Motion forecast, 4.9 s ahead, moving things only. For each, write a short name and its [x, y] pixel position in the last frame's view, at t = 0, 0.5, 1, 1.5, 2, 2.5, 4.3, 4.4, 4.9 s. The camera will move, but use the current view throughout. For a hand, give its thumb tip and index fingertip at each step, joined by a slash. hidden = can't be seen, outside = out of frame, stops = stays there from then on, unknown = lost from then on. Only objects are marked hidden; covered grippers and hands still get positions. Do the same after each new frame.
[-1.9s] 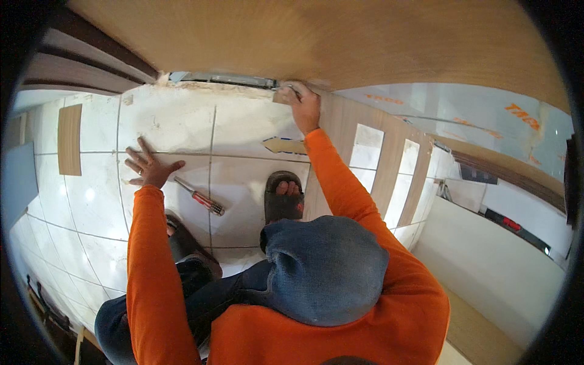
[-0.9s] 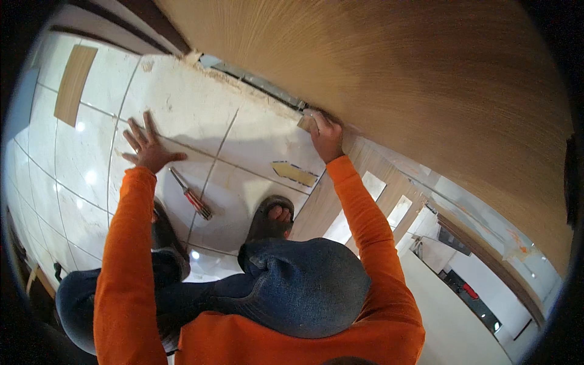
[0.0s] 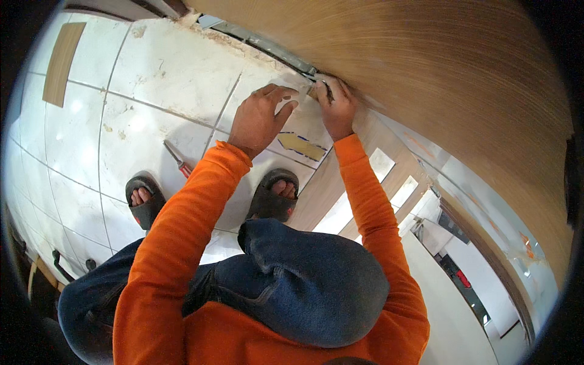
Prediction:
small metal tool: [321, 84] [432, 156] [430, 143] [360, 171] [346, 145] [340, 98] hidden hidden hidden
left hand: [293, 104]/[292, 96] [385, 96]/[360, 84] [449, 49]/[443, 44] [400, 177]/[383, 174] [389, 161]/[374, 158] [307, 131]/[298, 129] [294, 108]/[297, 105] [294, 109]/[297, 106] [284, 93]/[289, 88]
right hand: [320, 87]/[322, 79] [445, 156]/[430, 152] [446, 129]/[426, 144] [353, 162]/[340, 172] [347, 155]/[342, 147] [336, 97]/[336, 91] [319, 90]/[327, 87] [320, 90]/[327, 86] [302, 76]/[303, 73]

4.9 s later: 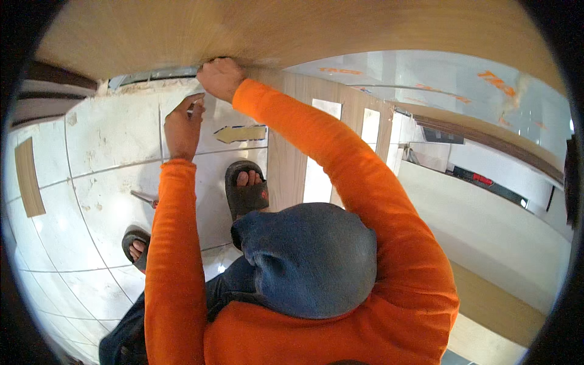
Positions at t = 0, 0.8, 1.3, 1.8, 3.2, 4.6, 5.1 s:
left hand: [198, 104]/[201, 97] [203, 115]/[206, 108] [197, 95]/[198, 88] [212, 77]/[216, 70] [205, 90]/[210, 87] [213, 108]/[213, 101] [227, 88]/[225, 76]
right hand: [207, 82]/[208, 80] [230, 101]/[225, 101] [231, 81]/[228, 78] [227, 83]/[226, 79] [207, 90]/[203, 81] [221, 87]/[217, 78] [227, 88]/[222, 80]

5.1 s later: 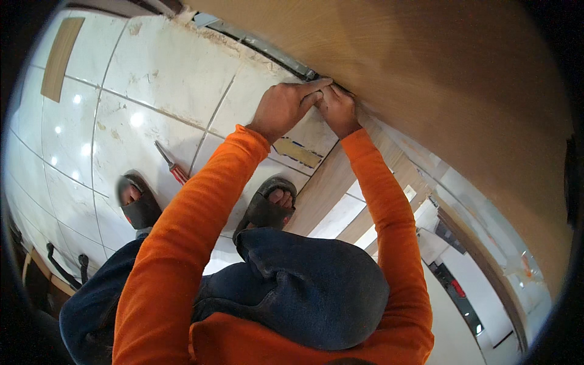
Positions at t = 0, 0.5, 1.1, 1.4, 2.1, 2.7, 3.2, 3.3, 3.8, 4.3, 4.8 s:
red-handled screwdriver: [174, 168] [174, 168] [174, 168] [174, 168] [174, 168] [174, 168] [174, 168] [174, 168] [173, 158] [158, 151] [157, 145]
small metal tool: [313, 82] [317, 84] [320, 83] [313, 86] hidden hidden hidden hidden [299, 71] stops
left hand: [319, 99]/[322, 84] [297, 106]/[295, 98] [307, 109]/[321, 113] [309, 94]/[325, 96] [320, 95]/[316, 82] [269, 92]/[281, 99] [146, 152]/[153, 145] [156, 149]/[153, 149] [179, 149]/[171, 151] [161, 135]/[155, 138] [162, 130]/[155, 132]
right hand: [315, 95]/[315, 83] [319, 96]/[319, 88] [321, 86]/[329, 88] [316, 96]/[325, 97] [308, 83]/[316, 87] [302, 78]/[307, 77] [293, 68]/[301, 71] [300, 65]/[306, 69] [297, 74]/[301, 73] [298, 72]/[303, 71] [300, 72]/[303, 66]

